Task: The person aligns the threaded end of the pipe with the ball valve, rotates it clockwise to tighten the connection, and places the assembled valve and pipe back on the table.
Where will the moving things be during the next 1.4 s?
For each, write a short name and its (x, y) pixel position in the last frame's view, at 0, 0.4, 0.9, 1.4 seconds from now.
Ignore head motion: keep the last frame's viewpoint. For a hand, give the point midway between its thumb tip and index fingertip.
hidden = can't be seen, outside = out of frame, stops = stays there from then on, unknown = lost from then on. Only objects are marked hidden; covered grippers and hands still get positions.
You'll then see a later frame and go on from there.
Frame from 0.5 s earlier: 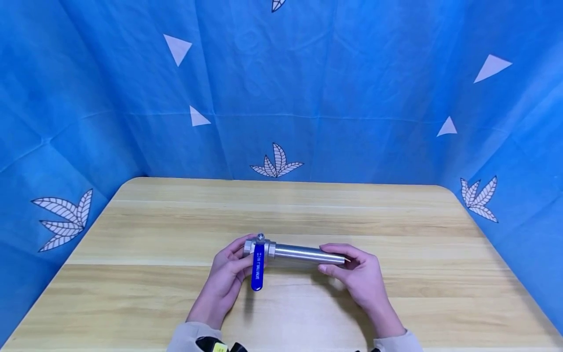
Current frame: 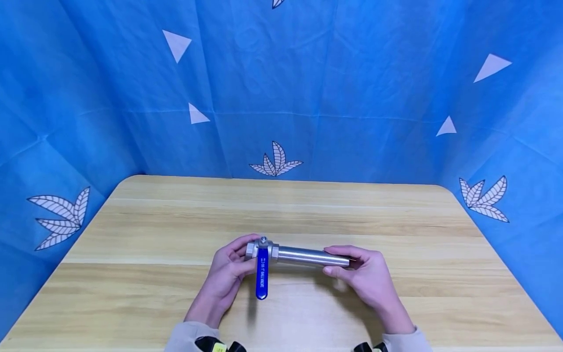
steel pipe with blue-handled ball valve: (288, 254) (291, 257) (294, 256) (296, 245)
left hand: (257, 252) (261, 255) (267, 256) (272, 249)
right hand: (322, 261) (324, 264) (328, 259) (326, 251)

